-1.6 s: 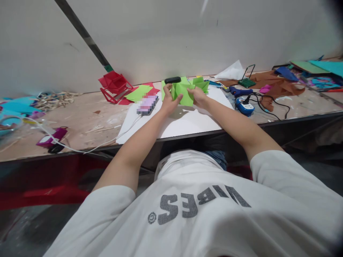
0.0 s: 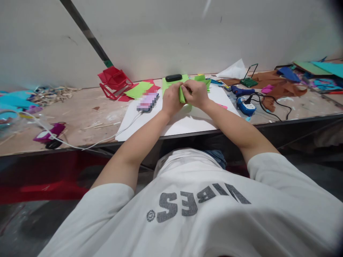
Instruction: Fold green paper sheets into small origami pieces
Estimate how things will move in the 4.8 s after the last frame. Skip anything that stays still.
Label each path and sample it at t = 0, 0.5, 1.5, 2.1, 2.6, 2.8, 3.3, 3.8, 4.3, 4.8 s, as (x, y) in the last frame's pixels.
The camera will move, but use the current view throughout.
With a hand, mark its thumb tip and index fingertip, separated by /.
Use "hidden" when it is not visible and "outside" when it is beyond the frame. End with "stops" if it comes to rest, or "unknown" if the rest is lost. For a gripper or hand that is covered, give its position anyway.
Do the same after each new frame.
left hand: (190, 98)/(182, 84) (186, 94)/(175, 81) (173, 84)/(172, 87) (176, 85)/(169, 87) (178, 87)/(169, 88) (178, 88)/(174, 87) (174, 84)/(174, 86) (173, 82)/(172, 87) (179, 86)/(175, 89) (180, 85)/(177, 89)
right hand: (175, 87)/(180, 91) (175, 92)/(179, 92) (177, 86)/(180, 86) (178, 86)/(177, 87) (179, 86)/(178, 88) (179, 86)/(180, 89) (182, 86)/(181, 88) (181, 85)/(181, 88) (179, 87)/(179, 89) (180, 88)/(178, 90)

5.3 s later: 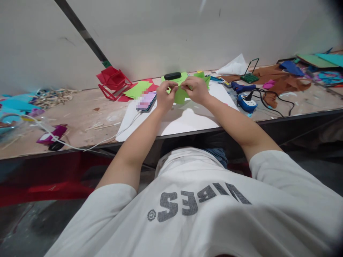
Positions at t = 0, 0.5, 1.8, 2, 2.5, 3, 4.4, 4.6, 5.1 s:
green paper sheet with creases: (180, 96) (180, 97) (185, 85) (184, 86) (182, 83) (178, 87) (180, 91) stops
left hand: (179, 83)/(176, 87) (178, 84)/(173, 90) (173, 89)/(172, 91) (179, 91)/(175, 86) (178, 82)/(171, 90) (179, 86)/(173, 89) (176, 83)/(176, 81) (176, 84)/(177, 81) (178, 87)/(181, 83)
right hand: (177, 85)/(179, 88) (177, 86)/(179, 89) (186, 72)/(186, 77) (184, 76)/(184, 79) (182, 74)/(189, 71) (175, 83)/(187, 84) (173, 80)/(182, 87) (172, 86)/(181, 89) (175, 83)/(181, 83)

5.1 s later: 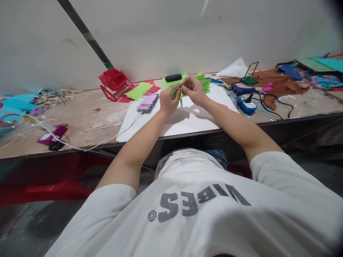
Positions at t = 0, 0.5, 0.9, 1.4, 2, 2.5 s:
green paper sheet with creases: (180, 94) (181, 98) (185, 96) stops
right hand: (176, 85)/(182, 85) (178, 82)/(184, 87) (183, 75)/(189, 84) stops

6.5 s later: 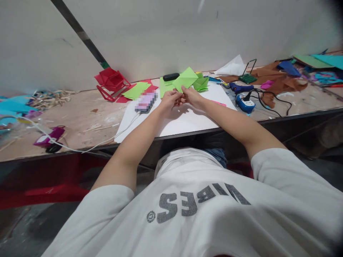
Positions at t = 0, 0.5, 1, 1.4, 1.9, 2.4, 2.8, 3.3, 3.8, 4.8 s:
green paper sheet with creases: (185, 80) (182, 79) (182, 80) (183, 81) (183, 80) (184, 81) (176, 81) (175, 82) (174, 84) (174, 90)
left hand: (185, 92)/(181, 96) (183, 91)/(180, 95) (180, 91)/(177, 94) (181, 91)/(177, 95) (179, 84)/(172, 94) (177, 88)/(173, 90) (182, 95)/(174, 97) (176, 87)/(170, 92) (167, 78)/(163, 89) (175, 82)/(165, 80)
right hand: (172, 81)/(181, 95) (186, 67)/(186, 83) (176, 91)/(181, 94) (173, 94)/(179, 97) (172, 95)/(177, 96) (177, 98)/(182, 97) (176, 89)/(183, 92) (178, 92)/(180, 97) (177, 94)/(180, 98) (179, 101)/(180, 103)

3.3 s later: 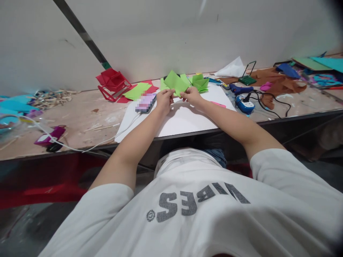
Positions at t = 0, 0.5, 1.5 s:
green paper sheet with creases: (176, 83) (175, 85) (174, 91)
left hand: (176, 88)/(170, 93) (168, 78)/(163, 89) (176, 83)/(165, 81)
right hand: (179, 92)/(181, 97) (177, 94)/(180, 98) (179, 101)/(181, 104)

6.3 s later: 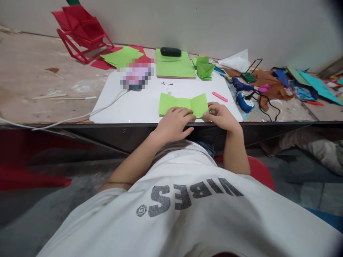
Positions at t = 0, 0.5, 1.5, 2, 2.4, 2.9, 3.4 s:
left hand: (191, 127)/(194, 121) (190, 129)/(194, 122) (188, 129)/(193, 123) (187, 125)/(191, 121) (188, 121)/(188, 115) (188, 124)/(189, 114) (191, 131)/(193, 113)
right hand: (200, 115)/(205, 116) (201, 120)/(200, 117) (198, 118)/(200, 118) (192, 113)/(192, 112) (194, 113)/(190, 107) stops

